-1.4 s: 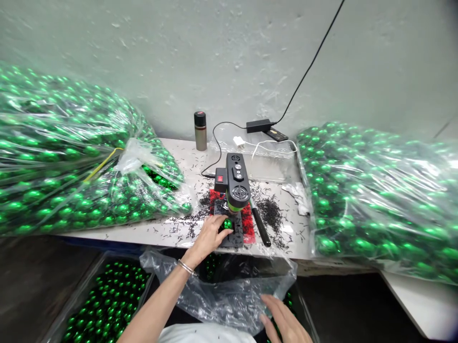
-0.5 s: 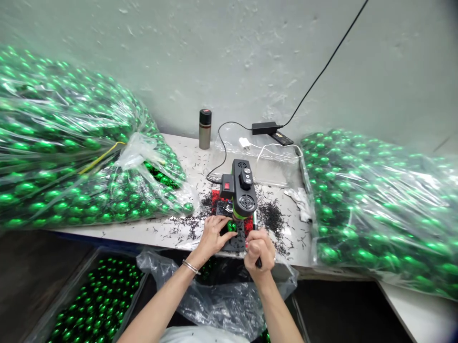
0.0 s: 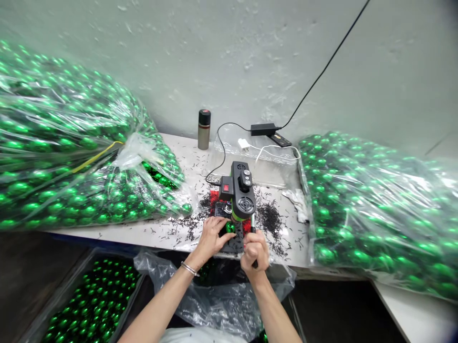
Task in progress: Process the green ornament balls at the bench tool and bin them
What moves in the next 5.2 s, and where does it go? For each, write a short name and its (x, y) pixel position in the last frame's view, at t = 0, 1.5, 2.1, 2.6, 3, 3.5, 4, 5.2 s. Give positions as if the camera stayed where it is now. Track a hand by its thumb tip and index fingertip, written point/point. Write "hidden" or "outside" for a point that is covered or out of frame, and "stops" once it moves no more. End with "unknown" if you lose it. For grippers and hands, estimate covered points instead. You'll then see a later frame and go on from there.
drill press lever with black grip: (253, 251) (268, 241) (267, 244) (267, 245) (265, 244) (262, 246) (263, 249) (255, 252)
green ornament ball: hidden hidden (171, 186) (195, 210) (210, 218) (227, 223) (227, 224) (230, 227)
left hand: (234, 232)/(231, 222) (185, 208)/(190, 204) (177, 187)/(174, 179) (192, 208)/(200, 206) (209, 217)/(212, 213) (228, 228)/(227, 219) (227, 228)/(227, 219) (230, 232)/(230, 222)
right hand: (252, 249)/(244, 252) (263, 231)/(255, 247) (262, 233)/(255, 249) (262, 234)/(255, 249) (261, 234)/(253, 250) (259, 236)/(251, 250) (258, 238)/(251, 250) (254, 247)/(245, 253)

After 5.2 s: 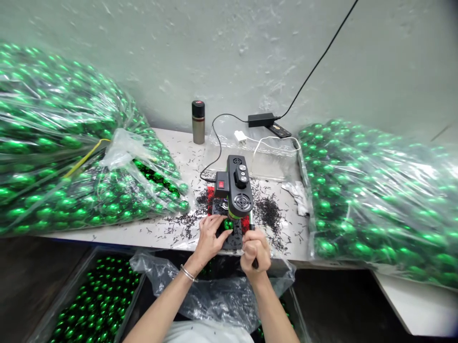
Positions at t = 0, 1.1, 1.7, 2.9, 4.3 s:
drill press lever with black grip: (253, 250) (267, 240) (263, 241) (263, 243) (249, 247)
green ornament ball: (228, 224) (224, 236) hidden hidden hidden
green ornament ball: (183, 189) (183, 189) (183, 189) (221, 219) (229, 223)
left hand: (229, 228)/(228, 219) (226, 244)/(225, 229) (180, 202)/(187, 200) (224, 221)/(221, 213) (230, 228)/(228, 217)
right hand: (251, 246)/(243, 251) (263, 226)/(256, 245) (260, 229)/(253, 248) (258, 231)/(251, 250) (247, 245)/(240, 252)

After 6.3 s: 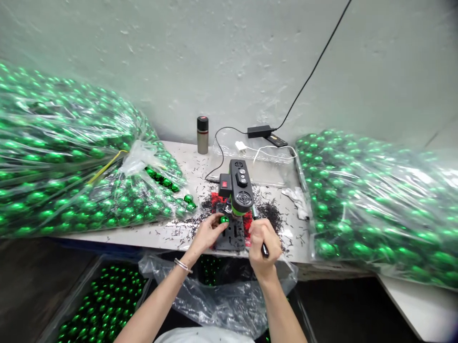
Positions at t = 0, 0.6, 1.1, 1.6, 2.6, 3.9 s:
drill press lever with black grip: (260, 236) (260, 237) (254, 244) (251, 244) (262, 234) (266, 228)
green ornament ball: (223, 221) (231, 226) (231, 227) (231, 226) hidden hidden
green ornament ball: (188, 199) (188, 199) (188, 199) (188, 199) (190, 198) (229, 224)
left hand: (226, 223)/(225, 216) (231, 230)/(230, 220) (232, 230)/(231, 221) (232, 230)/(231, 221) (193, 200)/(193, 198) (230, 229)/(229, 219)
right hand: (256, 228)/(250, 241) (256, 230)/(249, 240) (252, 243)/(245, 250) (250, 241)/(243, 249) (257, 225)/(254, 243) (260, 216)/(256, 234)

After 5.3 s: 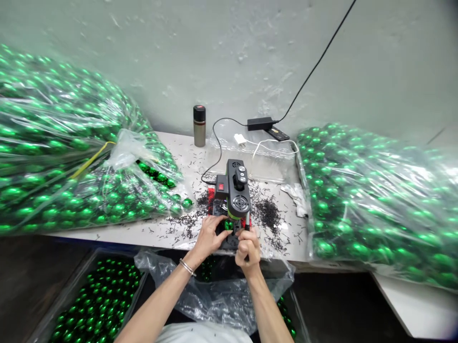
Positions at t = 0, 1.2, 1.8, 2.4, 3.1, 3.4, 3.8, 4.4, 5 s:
drill press lever with black grip: (248, 246) (263, 237) (261, 239) (261, 241) (252, 245) (254, 246) (263, 237) (261, 239) (260, 240)
green ornament ball: (188, 203) (187, 202) (217, 217) (228, 225) (229, 224) (228, 224) (217, 245) hidden hidden
left hand: (229, 228)/(228, 218) (198, 202)/(194, 197) (219, 218)/(218, 208) (230, 227)/(229, 218) (231, 228)/(228, 218) (231, 227)/(229, 217) (217, 249)/(218, 239) (184, 209)/(189, 202) (189, 196)/(190, 192)
right hand: (246, 245)/(239, 249) (259, 226)/(253, 243) (258, 227)/(250, 245) (256, 232)/(249, 248) (250, 245)/(241, 250) (253, 240)/(245, 249) (262, 225)/(253, 241) (258, 228)/(251, 246) (256, 229)/(251, 246)

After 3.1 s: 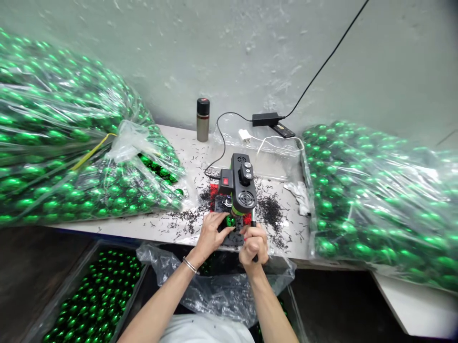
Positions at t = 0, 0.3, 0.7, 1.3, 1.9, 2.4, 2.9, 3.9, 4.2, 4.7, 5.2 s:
drill press lever with black grip: (254, 243) (256, 244) (267, 236) (264, 237) (264, 239) (265, 239) (268, 235) (253, 243) (262, 243) (266, 237) (266, 237)
green ornament ball: (230, 221) (229, 221) (219, 241) hidden hidden hidden hidden hidden hidden hidden hidden
green ornament ball: hidden hidden hidden hidden (184, 193) (215, 216) (229, 222) (231, 220) (230, 222) (208, 277) hidden
left hand: (232, 225)/(230, 215) (232, 224)/(230, 214) (218, 245)/(220, 236) (185, 206)/(190, 198) (190, 192)/(192, 189) (216, 211)/(216, 206) (230, 222)/(227, 214) (232, 225)/(230, 216) (232, 223)/(230, 215) (205, 224)/(206, 213) (181, 184)/(179, 181)
right hand: (252, 243)/(243, 247) (255, 238)/(247, 247) (266, 224)/(256, 240) (262, 227)/(254, 244) (260, 228)/(254, 245) (262, 227)/(254, 244) (264, 224)/(256, 242) (251, 244)/(242, 247) (260, 234)/(251, 244) (261, 226)/(255, 244) (261, 227)/(255, 243)

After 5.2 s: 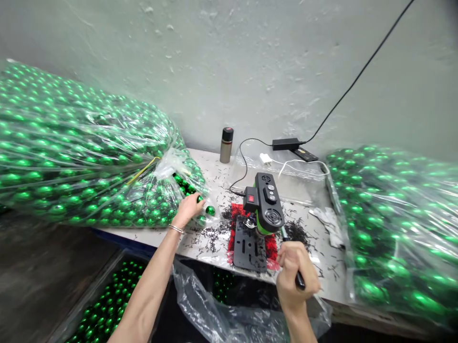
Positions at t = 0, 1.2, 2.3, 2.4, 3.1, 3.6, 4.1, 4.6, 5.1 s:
drill press lever with black grip: (293, 263) (294, 264) (301, 256) (301, 256) (292, 262) (292, 263) (299, 257) (299, 256) (296, 259)
green ornament ball: (200, 199) (252, 242) (250, 248) (248, 260) hidden hidden hidden hidden hidden
green ornament ball: hidden hidden hidden hidden (209, 212) (227, 224) (241, 232) (246, 238) (249, 241)
left hand: (206, 201)/(204, 199) (255, 247)/(252, 236) (253, 256)/(250, 242) (251, 269)/(250, 250) (216, 213)/(210, 214) (232, 227)/(229, 219) (240, 229)/(238, 228) (249, 242)/(245, 233) (251, 246)/(249, 235)
right hand: (288, 251)/(281, 268) (287, 253)/(280, 267) (291, 244)/(285, 261) (291, 243)/(286, 261) (287, 251)/(280, 267) (287, 252)/(280, 269) (295, 241)/(286, 261) (294, 242)/(285, 260) (292, 245)/(283, 261)

